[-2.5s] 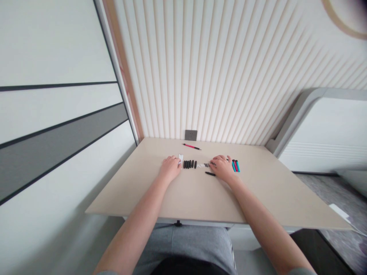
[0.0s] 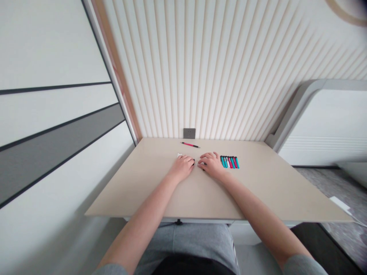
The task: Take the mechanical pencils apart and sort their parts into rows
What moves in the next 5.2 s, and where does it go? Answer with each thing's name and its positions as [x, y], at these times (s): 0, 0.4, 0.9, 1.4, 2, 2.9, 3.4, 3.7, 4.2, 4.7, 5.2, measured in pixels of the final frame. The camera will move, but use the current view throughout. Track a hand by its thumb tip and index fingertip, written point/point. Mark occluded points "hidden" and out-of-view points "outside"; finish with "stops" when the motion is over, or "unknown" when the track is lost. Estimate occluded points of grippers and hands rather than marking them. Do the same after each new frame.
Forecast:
black pencil grip: [208, 171] [208, 171] [208, 171] [204, 169] [200, 155] [193, 165] [193, 165] [194, 165] hidden hidden hidden
left hand: [194, 165]/[195, 165] [194, 166]/[196, 166] [194, 166]/[196, 164] [192, 165]/[196, 164] [185, 166]/[185, 154] [186, 167]/[188, 161] [188, 168]/[190, 160] [194, 171]/[197, 162] [196, 168]/[199, 164] stops
right hand: [200, 164]/[199, 165] [199, 163]/[197, 161] [205, 161]/[203, 161] [206, 168]/[204, 170] [201, 158]/[199, 156] [198, 167]/[194, 167] [198, 166]/[192, 165] [201, 166]/[198, 166] [199, 167]/[196, 167] [199, 167]/[198, 168] [200, 163]/[198, 164]

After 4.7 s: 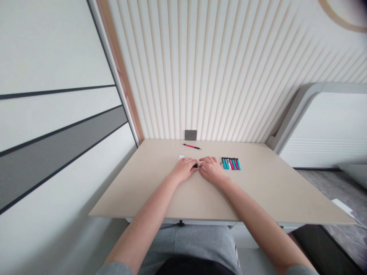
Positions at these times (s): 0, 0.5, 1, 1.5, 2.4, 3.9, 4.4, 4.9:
right hand: [201, 168]/[200, 169] [202, 164]/[200, 165] [202, 164]/[200, 165] [203, 168]/[203, 169] [201, 164]/[201, 166] [200, 165]/[198, 163] [202, 165]/[200, 164] [201, 164]/[201, 161]

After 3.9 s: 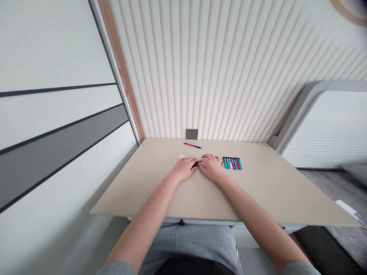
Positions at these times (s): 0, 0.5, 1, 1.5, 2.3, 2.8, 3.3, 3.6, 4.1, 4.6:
red mechanical pencil barrel: [192, 145] [192, 145] [192, 145] [192, 145] [192, 145] [191, 145] [190, 147] [189, 146] [195, 158] [195, 159]
black pencil grip with lead tube: [198, 147] [198, 147] [198, 147] [198, 147] [198, 147] [197, 148] [196, 149] [196, 148] [203, 160] [206, 161]
left hand: [197, 167]/[199, 162] [197, 167]/[199, 162] [197, 167]/[199, 162] [197, 167]/[199, 162] [189, 163]/[190, 156] [180, 157]/[182, 156] [179, 158]/[181, 155] [179, 157]/[181, 153] [187, 158]/[190, 156] [190, 159]/[192, 158]
right hand: [201, 164]/[199, 163] [203, 164]/[201, 163] [202, 164]/[202, 160] [202, 164]/[203, 164] [203, 152]/[201, 153] [203, 149]/[201, 148] [201, 149]/[200, 151] [201, 148]/[197, 147] [209, 161]/[204, 159] [211, 159]/[210, 168]

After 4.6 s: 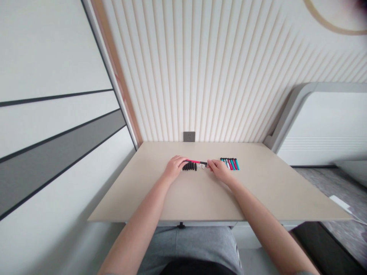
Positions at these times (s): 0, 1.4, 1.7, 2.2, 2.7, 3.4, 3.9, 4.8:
right hand: [209, 160]/[208, 169] [210, 159]/[207, 157] [212, 157]/[208, 161] [210, 159]/[208, 158] [218, 162]/[215, 158] [217, 166]/[210, 157] [216, 165]/[210, 157] [210, 164]/[211, 172]

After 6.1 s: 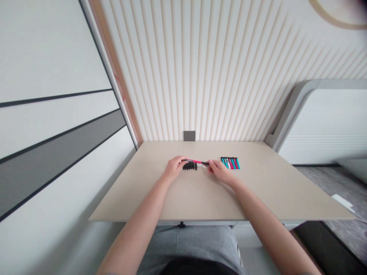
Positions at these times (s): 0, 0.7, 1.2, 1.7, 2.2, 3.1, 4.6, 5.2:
right hand: [209, 160]/[209, 173] [209, 160]/[211, 172] [210, 161]/[211, 171] [207, 162]/[207, 173] [207, 165]/[207, 171] [206, 167]/[205, 164] stops

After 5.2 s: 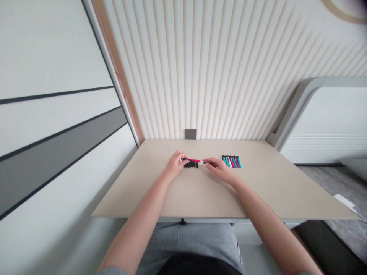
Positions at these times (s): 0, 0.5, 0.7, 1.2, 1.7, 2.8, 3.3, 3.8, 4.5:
red mechanical pencil barrel: [192, 160] [186, 154] [188, 155] [196, 164] [197, 166] [196, 168] [196, 167] [188, 156] [196, 162]
black pencil grip with lead tube: [208, 163] [207, 162] [203, 174] stops
left hand: [188, 161]/[187, 159] [183, 155]/[182, 155] [184, 156]/[183, 155] [192, 164]/[190, 163] [192, 167]/[192, 165] [193, 167]/[194, 164] [192, 166]/[193, 163] [186, 157]/[186, 155] [191, 162]/[191, 160]
right hand: [207, 165]/[203, 162] [209, 164]/[209, 166] [205, 173]/[206, 176] [201, 169]/[200, 169] [202, 170]/[200, 171] [202, 172]/[200, 174] [202, 172]/[201, 175] [206, 167]/[206, 170] [200, 167]/[197, 164]

